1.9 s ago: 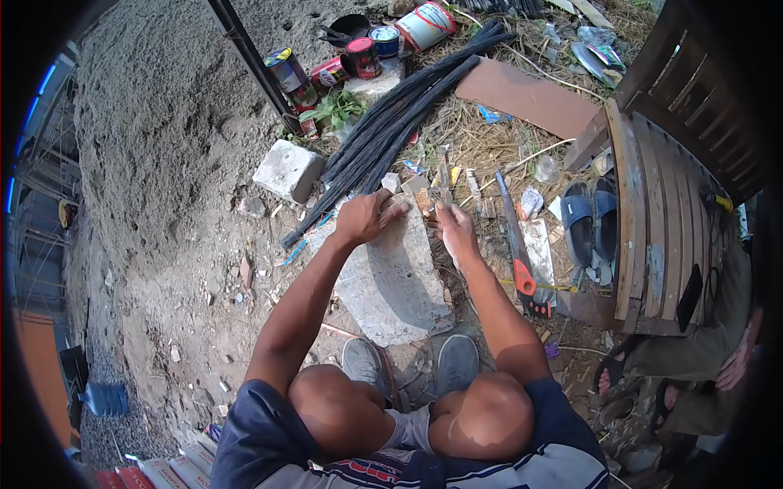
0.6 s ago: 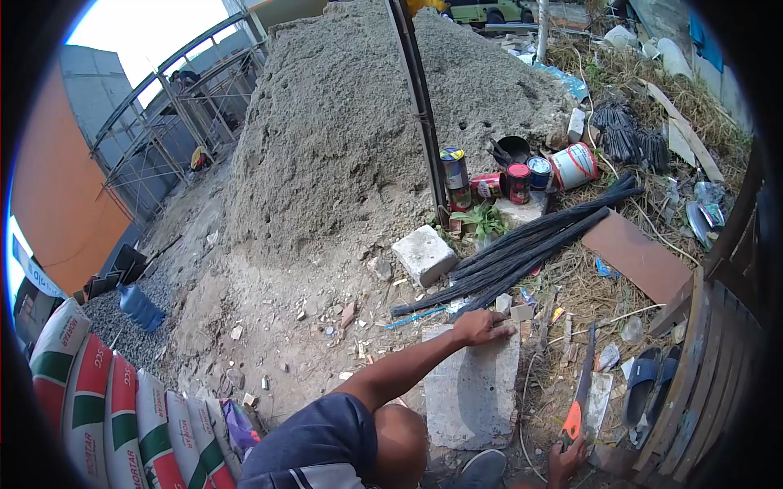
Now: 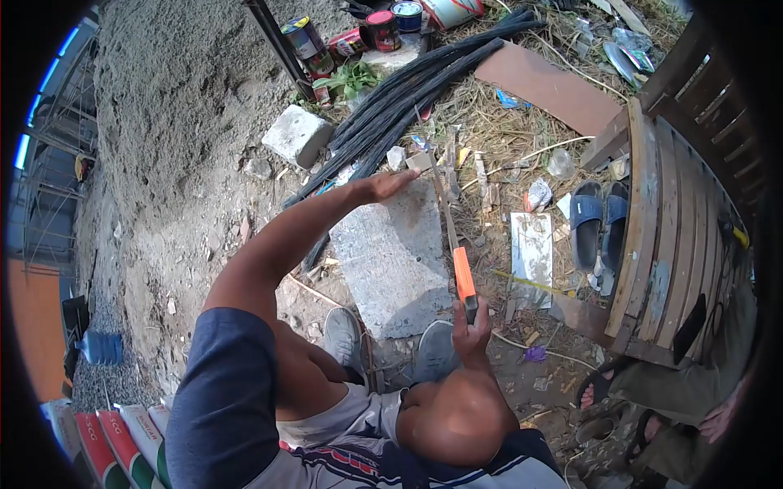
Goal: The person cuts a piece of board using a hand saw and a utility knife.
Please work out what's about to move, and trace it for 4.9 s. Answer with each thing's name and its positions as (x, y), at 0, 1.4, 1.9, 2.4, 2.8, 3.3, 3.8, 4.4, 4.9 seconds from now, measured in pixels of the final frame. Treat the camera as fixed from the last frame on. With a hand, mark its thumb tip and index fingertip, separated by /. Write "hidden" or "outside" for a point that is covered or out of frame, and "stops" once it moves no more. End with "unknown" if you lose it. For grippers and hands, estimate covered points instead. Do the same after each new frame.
hand saw with orange handle: (455, 238) (465, 194) (468, 233) (468, 255) (463, 257) (446, 209) (439, 193) (453, 194) (447, 206)
left hand: (418, 169)/(418, 179) (442, 180)/(422, 188) (426, 173)/(409, 186) (425, 177)/(405, 189) (428, 180)/(406, 189) (426, 180)/(407, 191) (409, 156)/(409, 171) (402, 190)/(402, 181) (363, 143)/(381, 191)
right hand: (457, 305)/(473, 291) (452, 262)/(464, 256) (464, 301)/(475, 292) (466, 322)/(477, 312) (463, 329)/(474, 317) (448, 274)/(457, 270) (442, 252)/(450, 247) (452, 250)/(458, 247) (440, 269)/(449, 261)

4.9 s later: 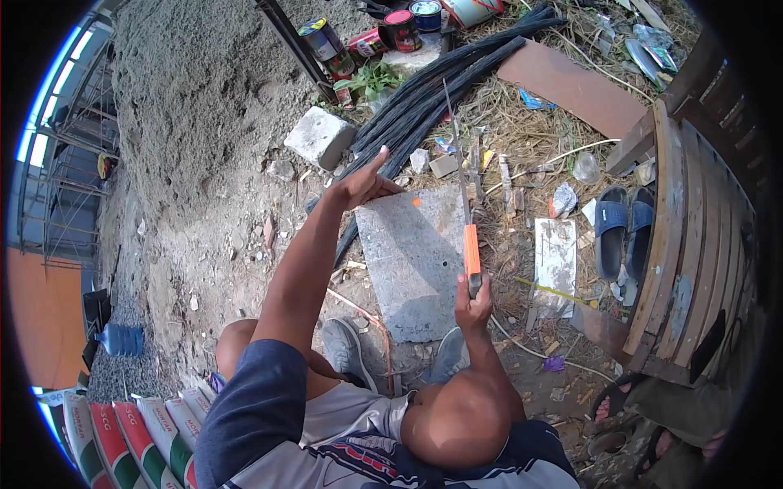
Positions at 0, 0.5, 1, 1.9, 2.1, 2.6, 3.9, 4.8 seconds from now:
hand saw with orange handle: (467, 214) (429, 242) (427, 240) (447, 234) (447, 235) (446, 236) (465, 240) (473, 244)
left hand: (384, 147)/(403, 195) (384, 149)/(399, 195) (387, 151)/(397, 195) (386, 160)/(393, 196) (381, 158)/(395, 197) (395, 163)/(394, 198) (392, 161)/(393, 198) (455, 187)/(429, 197)
right hand: (461, 277)/(471, 268) (435, 303)/(445, 292) (432, 302)/(443, 291) (450, 295)/(461, 284) (450, 297)/(460, 287) (450, 297)/(461, 286) (463, 300)/(473, 291) (471, 307)/(479, 299)

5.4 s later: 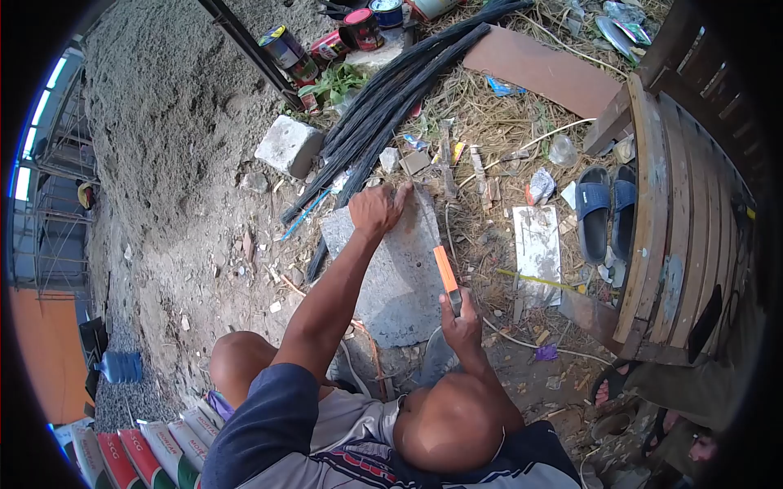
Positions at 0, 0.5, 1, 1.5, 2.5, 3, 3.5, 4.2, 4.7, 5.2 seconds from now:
hand saw with orange handle: (434, 238) (426, 186) (420, 191) (413, 196) (420, 204) (420, 199) (420, 196) (441, 260) (431, 228) (438, 276)
left hand: (413, 188)/(392, 200) (421, 186)/(398, 195) (402, 182)/(388, 198) (394, 185)/(380, 197) (398, 183)/(384, 197) (405, 182)/(387, 196) (403, 183)/(385, 197) (402, 181)/(382, 195) (405, 190)/(384, 200) (374, 197)/(359, 211)
right hand: (445, 300)/(454, 293) (436, 255)/(445, 250) (434, 261)/(445, 252) (430, 264)/(440, 256) (435, 272)/(443, 267) (436, 266)/(446, 262) (435, 264)/(446, 257) (452, 319)/(462, 308) (444, 292)/(455, 285) (463, 337)/(474, 325)

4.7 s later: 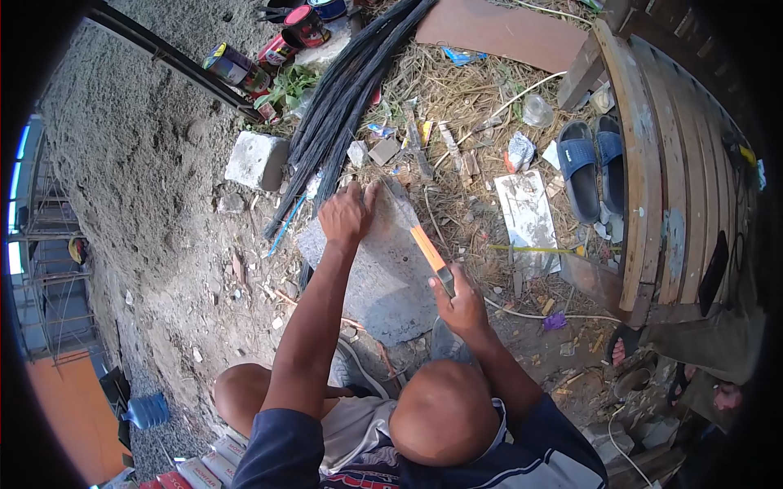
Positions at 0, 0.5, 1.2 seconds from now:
hand saw with orange handle: (410, 220) (426, 267) (434, 278)
left hand: (375, 185)/(357, 199) (347, 197)/(336, 214) (353, 192)/(340, 210)
right hand: (435, 284)/(445, 274) (463, 326)/(473, 311) (468, 336)/(480, 320)

